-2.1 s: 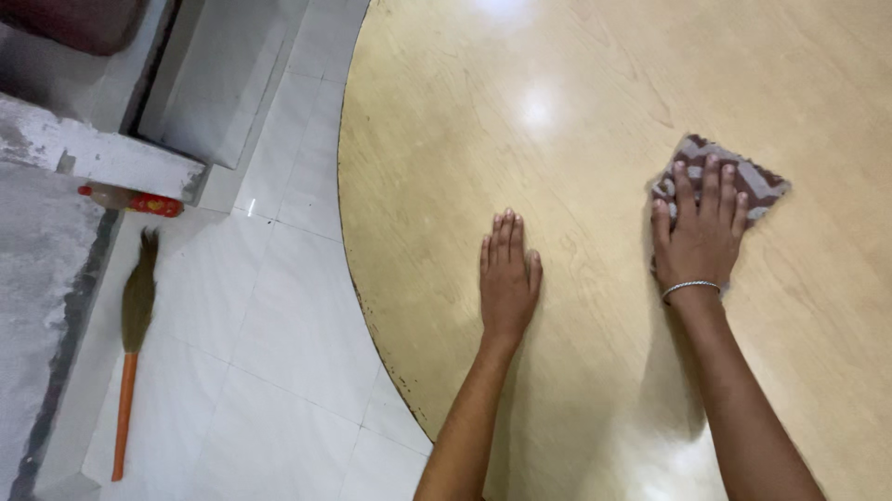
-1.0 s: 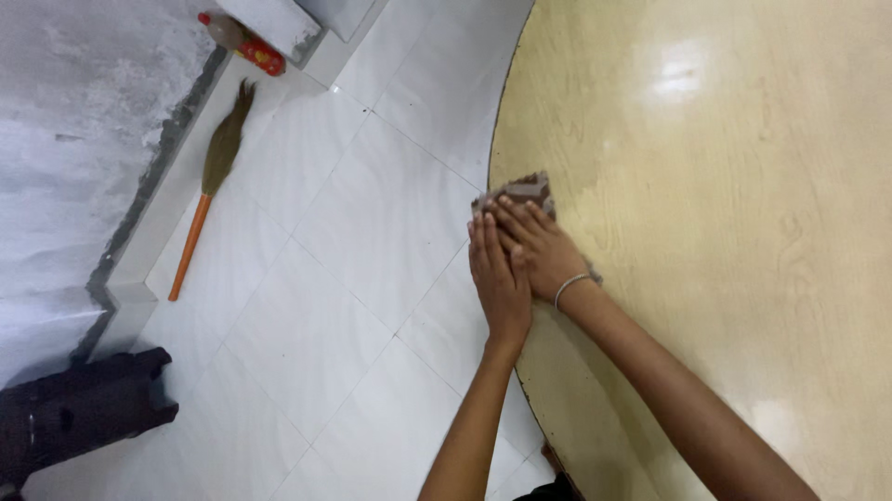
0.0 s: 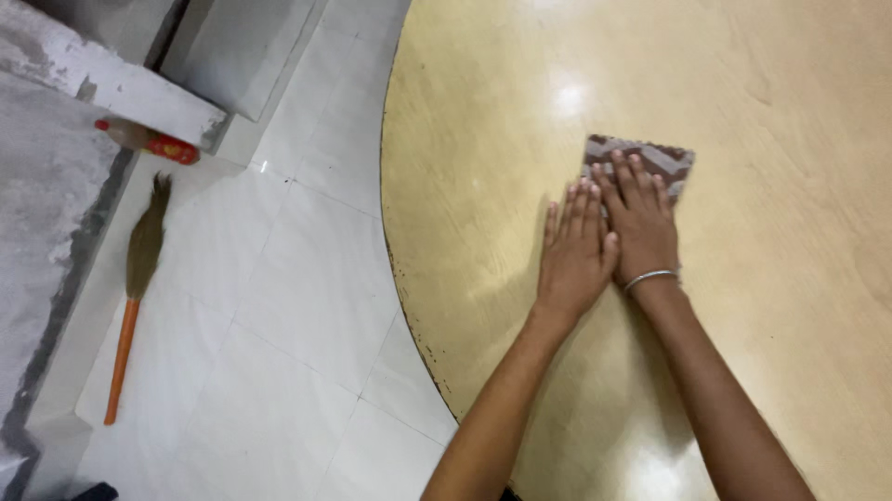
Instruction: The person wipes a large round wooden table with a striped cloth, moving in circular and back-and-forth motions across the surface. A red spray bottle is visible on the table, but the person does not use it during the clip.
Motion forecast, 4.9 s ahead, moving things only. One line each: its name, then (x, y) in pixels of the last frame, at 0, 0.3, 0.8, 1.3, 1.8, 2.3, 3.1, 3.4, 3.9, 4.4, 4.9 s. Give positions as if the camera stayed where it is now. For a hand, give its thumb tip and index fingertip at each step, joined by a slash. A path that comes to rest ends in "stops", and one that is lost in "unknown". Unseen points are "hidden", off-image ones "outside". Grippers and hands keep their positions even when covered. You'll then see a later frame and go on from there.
brown and white striped cloth: (636, 181) (732, 253) (660, 271) outside outside outside outside outside outside outside (774, 348)
left hand: (614, 234)/(592, 187) (680, 301)/(666, 249) (638, 324)/(624, 274) (793, 381)/(792, 324) outside outside outside outside outside (813, 398)/(818, 356) (768, 387)/(755, 347)
right hand: (601, 213)/(600, 164) (674, 270)/(694, 222) (618, 297)/(627, 252) outside outside outside outside outside outside outside (733, 381)/(740, 338)

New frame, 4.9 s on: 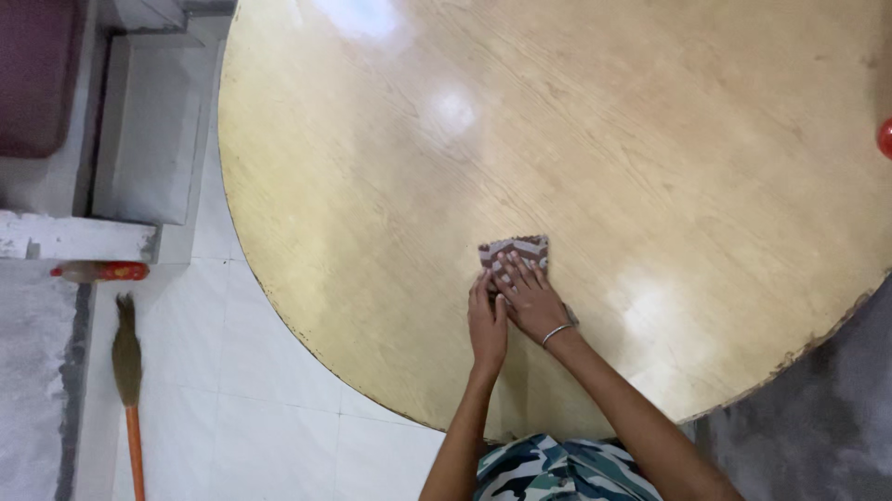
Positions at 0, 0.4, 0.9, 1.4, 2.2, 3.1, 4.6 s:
brown and white striped cloth: (517, 267) (654, 181) (578, 188) (880, 72) outside outside (643, 216)
left hand: (503, 295)/(490, 271) (531, 276)/(522, 258) (578, 232)/(566, 212) (740, 120)/(742, 83) outside (657, 60)/(643, 24) (566, 297)/(542, 266)
right hand: (501, 301)/(495, 270) (620, 198)/(624, 168) (566, 224)/(556, 193) (831, 72)/(869, 38) outside outside (624, 237)/(635, 198)

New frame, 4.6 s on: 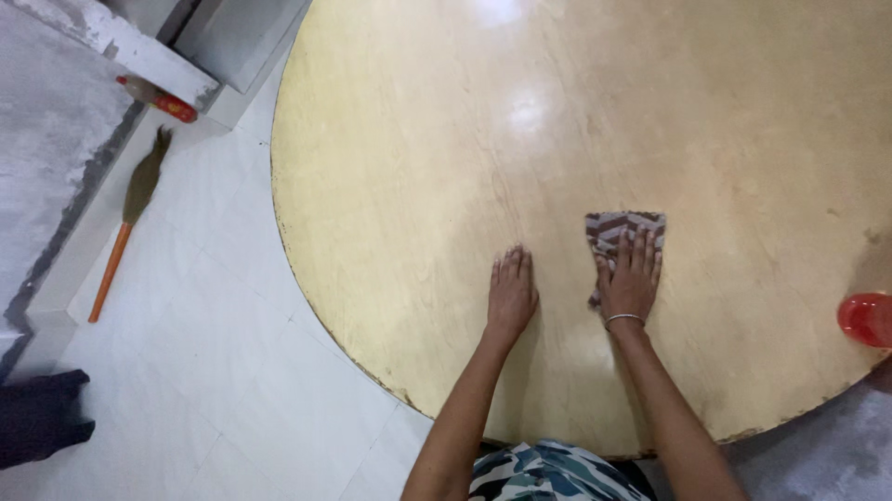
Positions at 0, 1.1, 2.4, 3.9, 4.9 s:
brown and white striped cloth: (624, 246) (509, 202) (566, 255) (760, 441) (673, 372)
left hand: (530, 285)/(523, 250) (478, 210)/(478, 176) (496, 275)/(506, 227) (637, 417)/(647, 380) (677, 364)/(678, 348)
right hand: (599, 256)/(626, 228) (481, 224)/(499, 193) (523, 262)/(555, 237) (804, 465)/(794, 435) (705, 388)/(704, 370)

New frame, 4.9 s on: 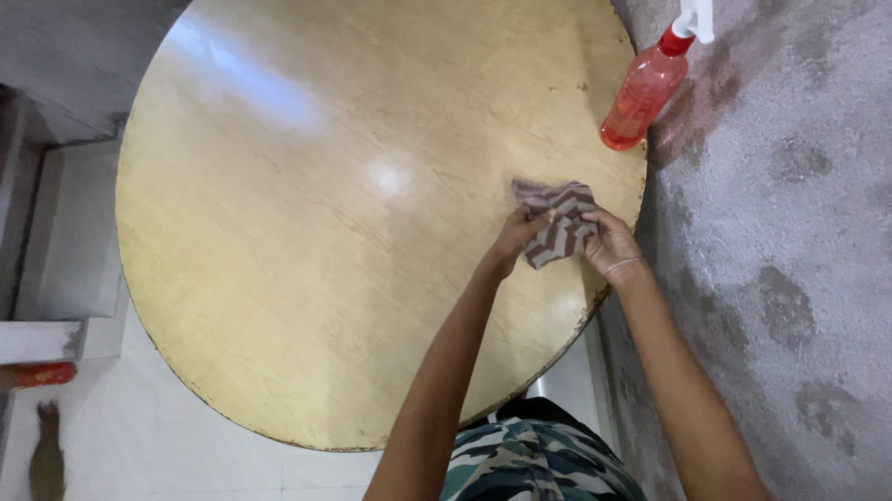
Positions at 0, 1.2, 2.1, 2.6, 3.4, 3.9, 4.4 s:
brown and white striped cloth: (557, 221) (516, 219) (494, 184) (510, 204) (413, 165) (393, 158) (383, 182)
left hand: (548, 211)/(547, 203) (481, 214)/(482, 208) (415, 262)/(404, 234) (390, 262)/(383, 231) (360, 250)/(341, 205) (346, 263)/(330, 206) (350, 259)/(326, 203)
right hand: (586, 216)/(577, 206) (547, 192)/(546, 180) (465, 194)/(480, 159) (489, 215)/(499, 186) (385, 176)/(402, 146) (373, 173)/(384, 142) (368, 200)/(368, 171)

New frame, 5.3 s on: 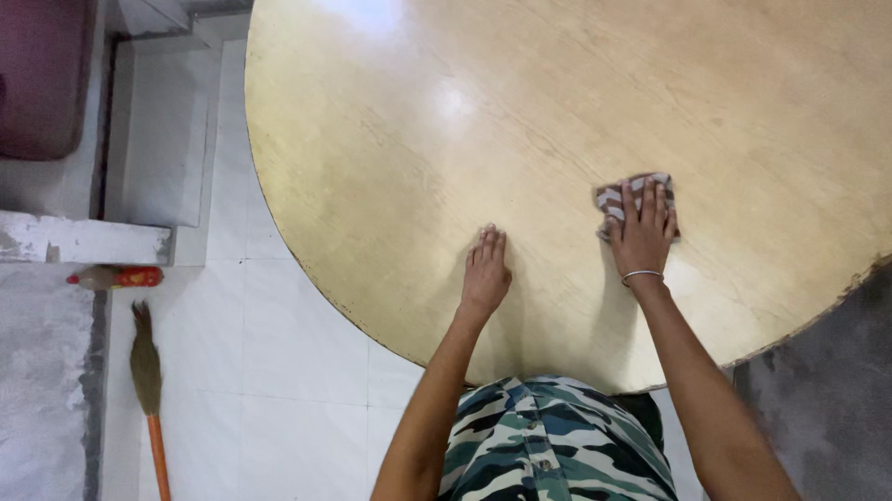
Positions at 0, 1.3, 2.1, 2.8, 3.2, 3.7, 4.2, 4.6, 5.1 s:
brown and white striped cloth: (637, 207) (511, 204) (610, 233) (519, 258) (505, 267) (464, 227) (409, 167) (372, 160) (314, 205)
left hand: (500, 270)/(499, 232) (476, 298)/(451, 221) (464, 277)/(463, 230) (511, 302)/(484, 269) (533, 287)/(495, 267) (489, 237)/(452, 228) (430, 175)/(399, 163) (387, 173)/(362, 157) (305, 218)/(287, 212)
right hand: (607, 220)/(624, 185) (496, 235)/(482, 202) (584, 255)/(594, 214) (511, 295)/(494, 262) (507, 298)/(487, 265) (465, 256)/(444, 227) (408, 194)/(389, 162) (371, 190)/(356, 155) (312, 234)/(293, 216)

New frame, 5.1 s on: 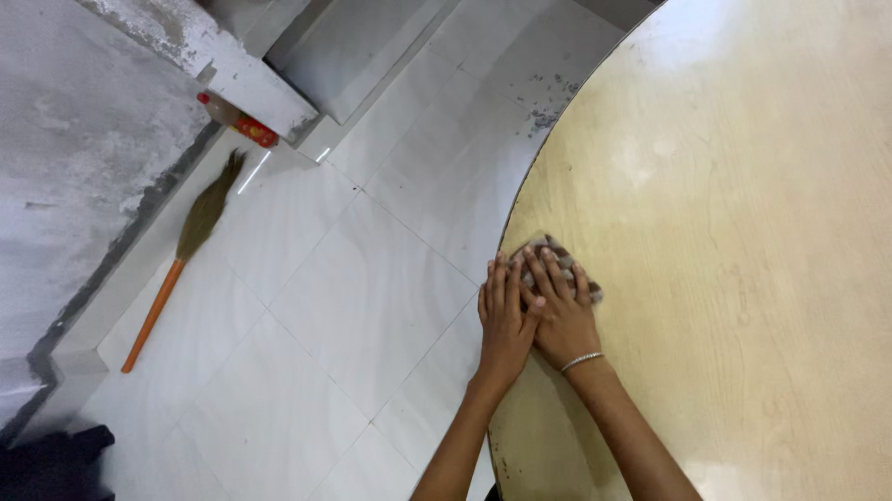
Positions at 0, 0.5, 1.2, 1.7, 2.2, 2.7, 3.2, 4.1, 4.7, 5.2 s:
brown and white striped cloth: (551, 276) (705, 212) (711, 268) (830, 296) (721, 325) (660, 236) (704, 269) (517, 291) (801, 371) (596, 401)
left hand: (542, 298)/(515, 260) (623, 277)/(597, 231) (635, 317)/(613, 270) (670, 354)/(641, 305) (580, 329)/(551, 289) (585, 334)/(566, 294) (581, 336)/(567, 295) (479, 383)/(456, 350) (623, 450)/(601, 402) (549, 455)/(526, 412)
right hand: (520, 305)/(513, 265) (662, 226)/(673, 184) (664, 275)/(682, 237) (764, 290)/(814, 250) (677, 348)/(684, 298) (612, 252)/(629, 206) (653, 284)/(668, 239) (483, 320)/(481, 276) (748, 374)/(770, 329) (558, 414)/(576, 375)

